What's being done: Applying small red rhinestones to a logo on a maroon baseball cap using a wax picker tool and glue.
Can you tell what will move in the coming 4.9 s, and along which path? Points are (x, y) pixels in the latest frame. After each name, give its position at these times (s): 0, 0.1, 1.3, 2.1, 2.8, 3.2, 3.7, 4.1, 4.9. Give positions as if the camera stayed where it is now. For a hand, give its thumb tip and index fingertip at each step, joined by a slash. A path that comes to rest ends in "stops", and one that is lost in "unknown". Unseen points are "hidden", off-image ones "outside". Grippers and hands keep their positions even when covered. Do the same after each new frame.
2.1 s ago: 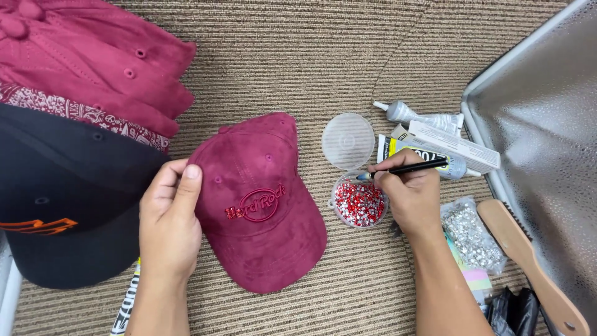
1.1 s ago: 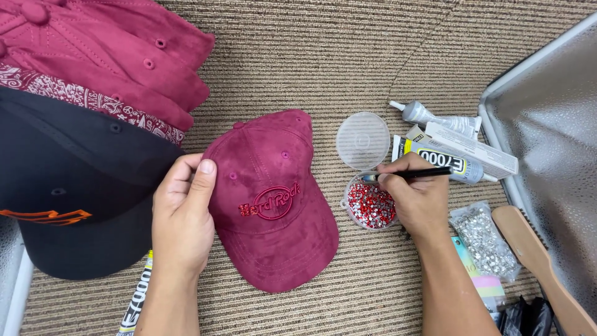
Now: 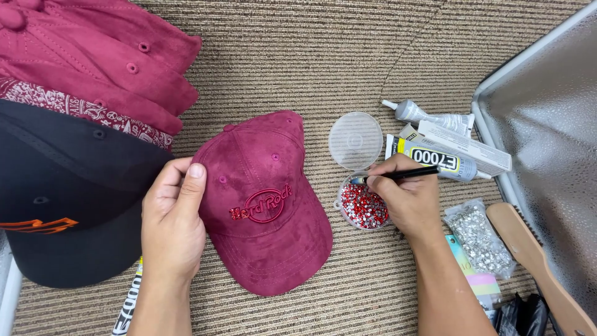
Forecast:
black wax picker pen with blue tip: (396, 175) (395, 175) (411, 169) (443, 169) (414, 187) (413, 187) (413, 184) (409, 186) (395, 200)
right hand: (374, 183)/(372, 176) (374, 184)/(371, 177) (390, 177)/(387, 175) (415, 174)/(417, 164) (393, 196)/(390, 191) (390, 192)/(389, 189) (391, 191)/(389, 189) (389, 193)/(386, 189) (343, 239)/(381, 178)

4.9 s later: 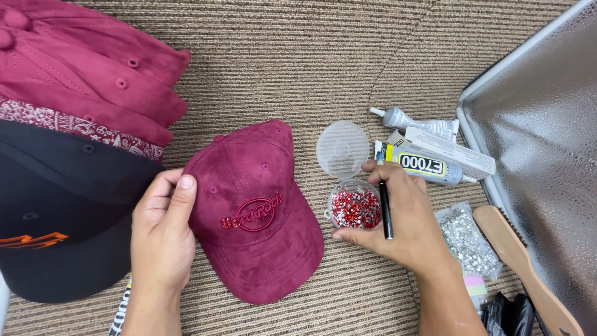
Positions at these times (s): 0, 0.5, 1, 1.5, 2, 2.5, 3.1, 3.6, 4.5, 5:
maroon Hard Rock baseball cap: (254, 211) (255, 210) (255, 211) (258, 212) (247, 230) (246, 234) (251, 224) (251, 221) (253, 223) (244, 242)
black wax picker pen with blue tip: (384, 203) (401, 194) (397, 195) (385, 182) (384, 186) (389, 191) (373, 179) (367, 179) (372, 177) (350, 209)
round clear rhinestone container with hinged lid: (355, 206) (363, 192) (361, 190) (356, 179) (359, 167) (354, 157) stops
left hand: (188, 181)/(201, 176) (189, 181)/(203, 176) (190, 181)/(204, 177) (187, 181)/(203, 175) (184, 184)/(198, 184) (183, 183)/(199, 185) (187, 180)/(202, 182) (188, 179)/(203, 180) (176, 183)/(196, 178) (168, 193)/(179, 190)
right hand: (335, 244)/(370, 183) (348, 219)/(382, 177) (349, 214)/(389, 176) (344, 202)/(376, 168) (353, 190)/(367, 171) (361, 183)/(360, 170) (350, 180)/(351, 177) (347, 180)/(345, 176) (384, 166)/(372, 171) (345, 207)/(327, 200)

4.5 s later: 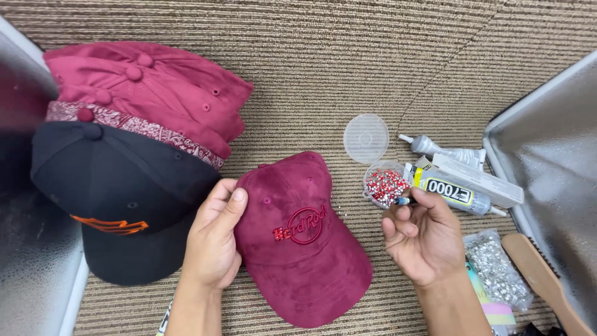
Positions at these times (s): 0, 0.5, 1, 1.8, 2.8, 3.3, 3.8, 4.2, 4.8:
maroon Hard Rock baseball cap: (300, 233) (298, 248) (293, 255) (294, 254) (295, 254) (295, 254) (295, 254) (295, 254) (296, 244)
black wax picker pen with blue tip: (410, 202) (396, 226) (385, 246) (373, 254) (374, 257) (378, 255) (372, 257) (382, 250) (412, 235)
left hand: (241, 193)/(256, 189) (240, 200)/(248, 199) (243, 202)/(249, 203) (245, 202)/(252, 203) (247, 203)/(254, 203) (248, 203)/(255, 203) (247, 203)/(253, 203) (247, 202)/(254, 202) (248, 200)/(259, 193)
right hand: (422, 192)/(411, 195) (391, 224)/(376, 217) (357, 249)/(359, 235) (341, 255)/(344, 243) (343, 257)/(345, 246) (346, 256)/(350, 245) (340, 256)/(344, 246) (356, 251)/(357, 239) (397, 232)/(391, 222)

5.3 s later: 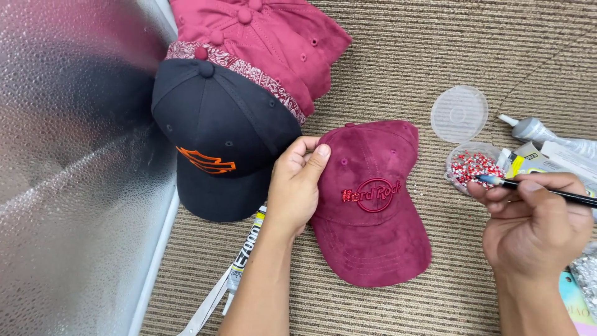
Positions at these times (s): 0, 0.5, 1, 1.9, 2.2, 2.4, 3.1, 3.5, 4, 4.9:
maroon Hard Rock baseball cap: (370, 201) (368, 201) (367, 198) (366, 199) (365, 199) (366, 199) (367, 199) (373, 194) (359, 197) (353, 200)
black wax picker pen with blue tip: (541, 191) (497, 194) (487, 186) (483, 179) (473, 185) (469, 187) (480, 183) (511, 174) (450, 208) (442, 213)
left hand: (324, 150)/(334, 146) (323, 154)/(330, 153) (322, 154)/(328, 154) (322, 156)/(327, 156) (321, 155)/(326, 155) (323, 155)/(328, 155) (323, 154)/(329, 153) (326, 146)/(332, 147) (316, 147)/(323, 149) (316, 148)/(322, 148)
right hand: (534, 184)/(535, 181) (468, 195)/(466, 187) (461, 183)/(458, 176) (461, 175)/(456, 168) (445, 185)/(443, 181) (439, 188)/(437, 185) (454, 182)/(451, 180) (496, 178)/(487, 165) (413, 212)/(416, 201) (404, 213)/(409, 202)

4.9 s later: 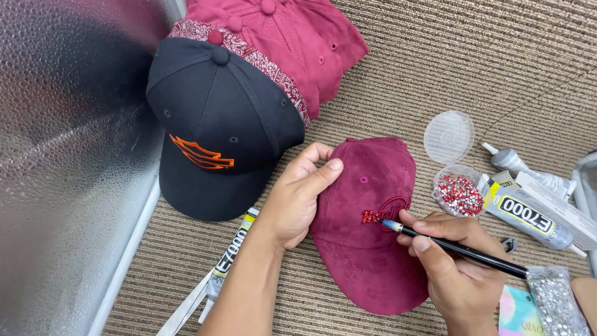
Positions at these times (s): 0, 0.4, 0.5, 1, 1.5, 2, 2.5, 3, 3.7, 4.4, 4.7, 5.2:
maroon Hard Rock baseball cap: (369, 223) (370, 223) (371, 223) (370, 223) (370, 222) (370, 223) (377, 218) (387, 220) (387, 244) (371, 255) (372, 259) (384, 263)
black wax picker pen with blue tip: (455, 247) (462, 246) (460, 247) (453, 250) (450, 252) (455, 251) (502, 244) (458, 232) (465, 248) (442, 254) (447, 263) (458, 265)
left hand: (338, 165)/(343, 164) (339, 165)/(343, 166) (339, 165)/(342, 166) (339, 164)/(343, 164) (339, 164)/(344, 164) (339, 164)/(344, 166) (344, 162)/(350, 162) (347, 166)/(346, 159) (340, 177)/(349, 181) (346, 209)/(356, 203) (346, 218)/(358, 213) (355, 233)/(365, 225)
right hand: (416, 242)/(423, 232) (425, 242)/(431, 230) (423, 242)/(429, 231) (415, 244)/(423, 235) (410, 244)/(419, 236) (414, 244)/(423, 235) (473, 238)/(480, 219) (406, 236)/(442, 201) (417, 257)/(439, 213) (402, 258)/(425, 229) (407, 261)/(427, 235) (411, 262)/(433, 237)

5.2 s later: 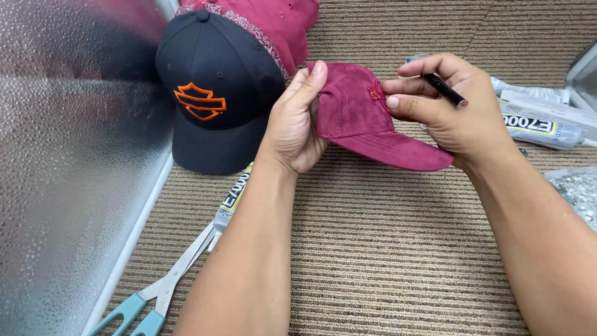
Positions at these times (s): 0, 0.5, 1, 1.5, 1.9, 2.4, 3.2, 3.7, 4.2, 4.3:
black wax picker pen with blue tip: (438, 84) (437, 81) (433, 82) (437, 81) (455, 69) (441, 74) (431, 78) (443, 77) (436, 79) (434, 78)
left hand: (317, 67)/(329, 70) (315, 63)/(329, 70) (318, 63)/(331, 72) (319, 63)/(332, 68) (320, 62)/(333, 68) (322, 63)/(335, 68) (326, 67)/(339, 73) stops
right hand: (394, 105)/(405, 73) (395, 97)/(402, 72) (391, 101)/(401, 75) (395, 96)/(403, 72) (403, 90)/(421, 63) (396, 98)/(410, 70) (399, 103)/(406, 75) (405, 101)/(419, 73) (396, 101)/(416, 75) (398, 103)/(413, 76)

